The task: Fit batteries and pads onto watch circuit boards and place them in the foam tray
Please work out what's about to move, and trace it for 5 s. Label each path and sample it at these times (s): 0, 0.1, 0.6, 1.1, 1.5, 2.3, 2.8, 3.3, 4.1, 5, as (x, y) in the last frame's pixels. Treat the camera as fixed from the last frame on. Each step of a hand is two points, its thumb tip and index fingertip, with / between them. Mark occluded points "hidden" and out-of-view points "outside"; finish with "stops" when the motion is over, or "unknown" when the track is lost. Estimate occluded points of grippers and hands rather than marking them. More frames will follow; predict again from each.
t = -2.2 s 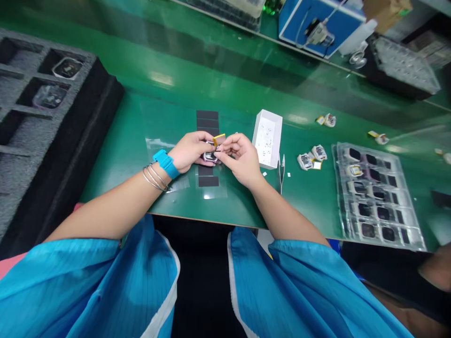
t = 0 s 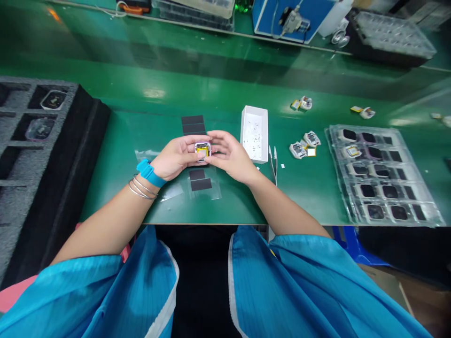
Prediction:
purple watch case with battery: (202, 151) (204, 152) (122, 136) (24, 163) stops
white watch case with battery: (305, 103) (305, 103) (298, 104) (294, 104) (227, 118) (196, 140) (200, 141) (200, 143) (190, 135) (207, 155)
left hand: (210, 156)/(211, 141) (211, 157)/(211, 142) (120, 138)/(118, 114) (38, 160)/(31, 155) (188, 145)/(182, 112) (202, 161)/(196, 130) (207, 163)/(197, 134) (202, 155)/(197, 131) (192, 142)/(187, 124) (206, 158)/(210, 145)

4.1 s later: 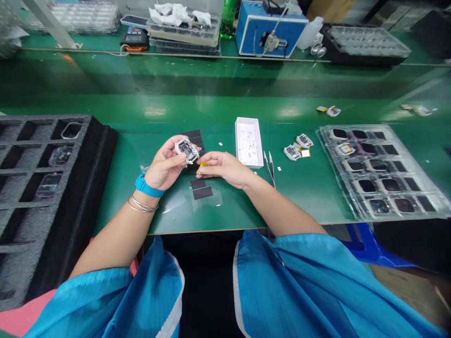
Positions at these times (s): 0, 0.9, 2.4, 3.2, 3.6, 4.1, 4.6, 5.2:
white watch case with battery: (187, 150) (203, 166) (188, 170) (195, 174) (195, 170) (198, 170) (199, 162) (173, 163)
white watch case with battery: (292, 152) (292, 152) (292, 152) (292, 152) (292, 152) (292, 152) (292, 152) (265, 151)
left hand: (190, 155)/(186, 140) (204, 168)/(207, 156) (198, 164)/(198, 161) (204, 166)/(200, 165) (205, 164)/(199, 161) (206, 169)/(206, 162) (205, 164)/(207, 151) (176, 161)/(179, 145)
right hand: (200, 169)/(201, 160) (209, 153)/(204, 145) (209, 166)/(212, 170) (200, 173)/(207, 168) (200, 169)/(204, 153) (204, 160)/(204, 161) (202, 168)/(201, 152) (240, 151)/(240, 137)

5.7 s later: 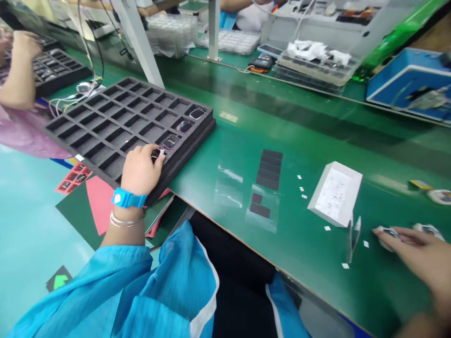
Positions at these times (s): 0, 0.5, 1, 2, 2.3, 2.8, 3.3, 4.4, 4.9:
white watch case with battery: (328, 194) (297, 176) (275, 173) (271, 174) (271, 174) (275, 172) (274, 177) (272, 167) (275, 186)
left hand: (162, 156)/(162, 152) (279, 191)/(286, 161) (282, 188)/(290, 166) (281, 193)/(280, 168) (282, 194)/(280, 168) (284, 181)/(288, 160) (283, 188)/(285, 167) (281, 176)/(280, 160) (281, 189)/(287, 178)

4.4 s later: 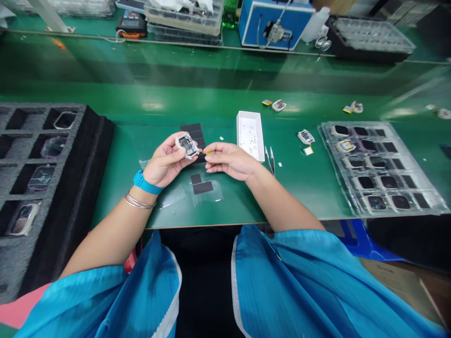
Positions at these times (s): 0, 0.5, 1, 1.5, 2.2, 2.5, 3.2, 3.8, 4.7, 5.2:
white watch case with battery: (187, 146) (201, 162) (201, 164) (198, 163) (184, 165) (183, 165) (190, 163) (190, 165) (193, 164) (194, 156)
small black adhesive pad: (199, 178) hidden hidden hidden hidden (196, 175) (194, 163) hidden hidden hidden
left hand: (192, 153)/(188, 136) (201, 164)/(204, 150) (200, 166)/(205, 153) (203, 161)/(204, 156) (190, 160)/(192, 158) (189, 160)/(192, 157) (198, 159)/(194, 156) (198, 159)/(194, 157) (199, 161)/(200, 153) (200, 158)/(201, 146)
right hand: (203, 160)/(203, 152) (205, 151)/(205, 145) (206, 155)/(209, 151) (203, 153)/(199, 147) (199, 175)/(199, 177) (200, 176)/(200, 180) (195, 165)/(201, 162) (196, 166)/(198, 164) (197, 154)/(199, 157) (196, 162)/(198, 159)

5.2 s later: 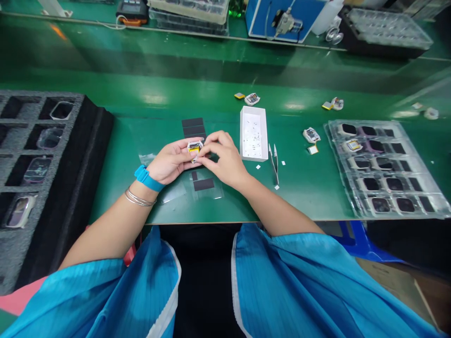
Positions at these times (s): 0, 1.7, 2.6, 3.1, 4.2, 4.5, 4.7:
white watch case with battery: (195, 151) hidden (1, 257) stops
white watch case with battery: (252, 99) (252, 99) (197, 147) (193, 145) (192, 140) (197, 147) (197, 148)
right hand: (197, 158)/(199, 155) (236, 80)/(236, 75) (203, 157)/(196, 141) (201, 152)/(198, 154) (246, 126)/(241, 128) (206, 148)/(204, 149) (207, 148)/(206, 149)

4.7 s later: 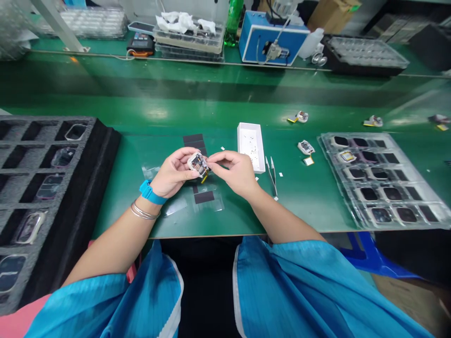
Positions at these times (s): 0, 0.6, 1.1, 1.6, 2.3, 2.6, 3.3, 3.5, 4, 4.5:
white watch case with battery: (198, 164) (197, 161) (200, 167) (201, 172) (187, 164) (187, 165) (195, 173) stops
small black adhesive pad: (195, 189) (195, 189) hidden hidden hidden (195, 190) (197, 172) hidden hidden hidden
left hand: (202, 174)/(197, 153) (202, 171)/(197, 151) (201, 172)/(202, 155) (206, 171)/(206, 162) (189, 160)/(191, 156) (190, 161)/(191, 156) (202, 168)/(201, 164) stops
right hand: (208, 163)/(206, 164) (200, 167)/(201, 156) (211, 159)/(208, 154) (206, 159)/(202, 157) (196, 185)/(196, 187) (195, 187)/(197, 192) (198, 172)/(203, 170) (197, 173)/(204, 169) (199, 168)/(201, 156) (201, 162)/(199, 164)

